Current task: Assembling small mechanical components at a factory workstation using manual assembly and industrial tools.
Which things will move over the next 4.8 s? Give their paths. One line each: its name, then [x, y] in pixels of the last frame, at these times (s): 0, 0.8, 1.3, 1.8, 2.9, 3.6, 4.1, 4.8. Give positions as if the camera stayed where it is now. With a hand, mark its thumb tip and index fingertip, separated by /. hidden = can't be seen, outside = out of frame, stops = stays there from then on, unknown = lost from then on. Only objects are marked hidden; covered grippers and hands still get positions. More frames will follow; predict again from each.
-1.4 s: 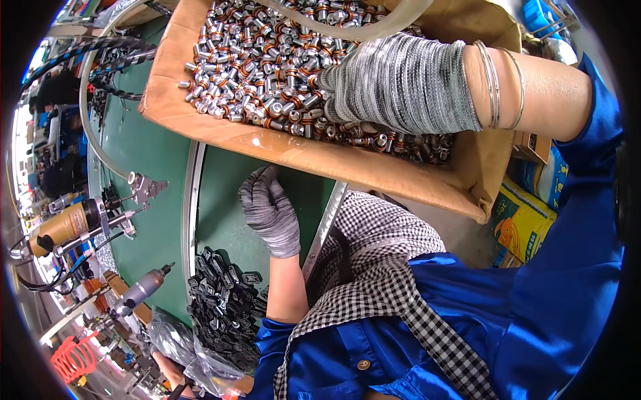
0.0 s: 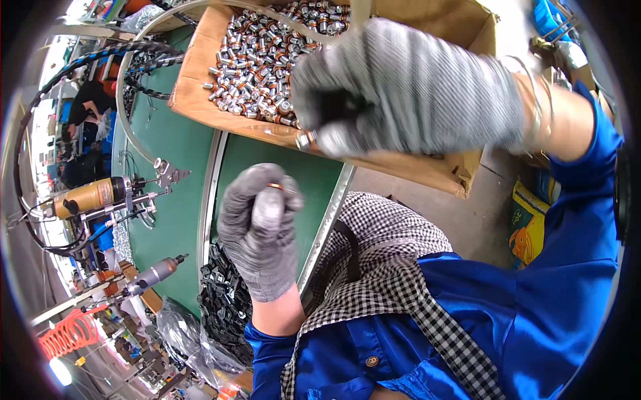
small metal valve stem with orange rings: [275, 187] [323, 178] [325, 196] [338, 213] hidden hidden hidden hidden
left hand: [271, 193]/[267, 170] [311, 192]/[307, 160] [323, 204]/[312, 180] [323, 210]/[318, 182] [257, 59]/[255, 48] [327, 139]/[317, 120] [331, 138]/[316, 116] [330, 129]/[316, 114]
right hand: [341, 135]/[334, 119] [345, 185]/[331, 152] [335, 222]/[334, 178] [358, 253]/[356, 206] [466, 150]/[461, 133] [456, 165]/[446, 143] [446, 172]/[439, 148] [452, 168]/[442, 146]

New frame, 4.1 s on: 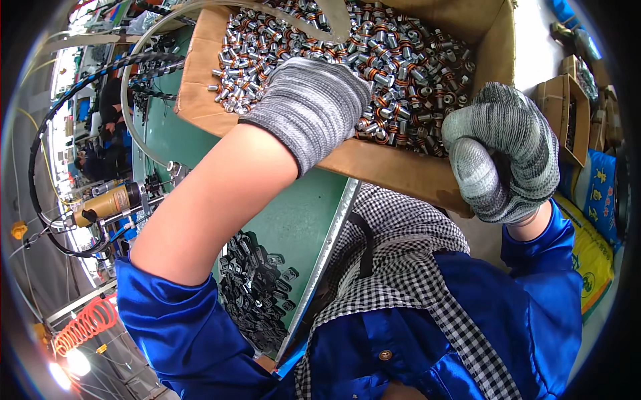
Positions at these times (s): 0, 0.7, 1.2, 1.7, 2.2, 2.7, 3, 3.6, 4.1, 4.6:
small metal valve stem with orange rings: hidden hidden hidden [258, 179] hidden hidden hidden [324, 193] [280, 173] hidden
small silver cylindrical fitting: hidden hidden hidden hidden hidden hidden hidden [340, 181] [286, 171] [264, 125]
left hand: [343, 125]/[328, 105] [342, 116]/[327, 102] [319, 89]/[309, 83] [260, 185]/[246, 173] [300, 210]/[286, 201] [303, 210]/[291, 202] [307, 210]/[296, 201] [337, 199]/[313, 180] [299, 185]/[261, 165] [238, 129]/[207, 95]
right hand: [457, 148]/[447, 123] [462, 144]/[450, 121] [501, 124]/[481, 93] [442, 112]/[435, 96] [437, 115]/[437, 113] [442, 108]/[439, 108] [457, 105]/[451, 102] [363, 184]/[366, 149] [291, 173]/[300, 162] [273, 116]/[275, 112]

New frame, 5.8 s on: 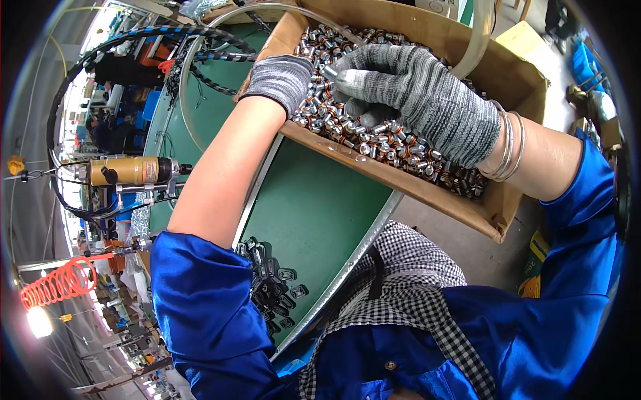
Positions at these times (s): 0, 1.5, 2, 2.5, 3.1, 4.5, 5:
small silver cylindrical fitting: [330, 73] [328, 53] [325, 57] [339, 38] hidden hidden hidden
left hand: [297, 72]/[292, 74] [294, 71]/[295, 66] [297, 85]/[298, 76] [303, 78]/[297, 73] [279, 75]/[272, 69] unknown
right hand: [343, 79]/[334, 86] [340, 60]/[332, 70] [341, 68]/[333, 68] [351, 52]/[342, 53] [306, 73]/[309, 66] unknown

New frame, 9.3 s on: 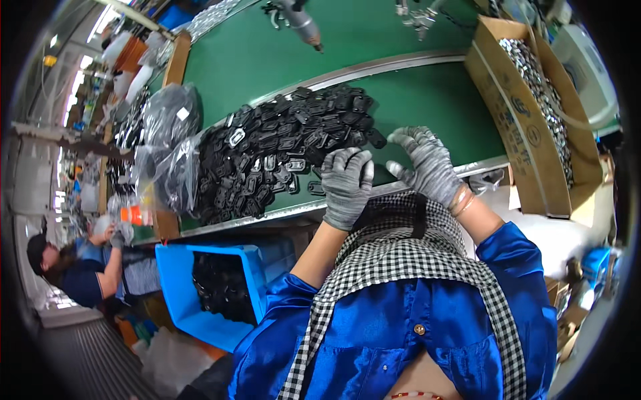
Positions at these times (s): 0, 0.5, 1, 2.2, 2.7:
left hand: [366, 164]/[366, 154] [343, 151]/[337, 142] [345, 151]/[338, 145] [421, 181]/[422, 172] [464, 146]/[465, 141]
right hand: [392, 166]/[394, 142] [372, 135]/[369, 111] [477, 127]/[477, 123] [467, 138]/[468, 133] [480, 228]/[465, 238]

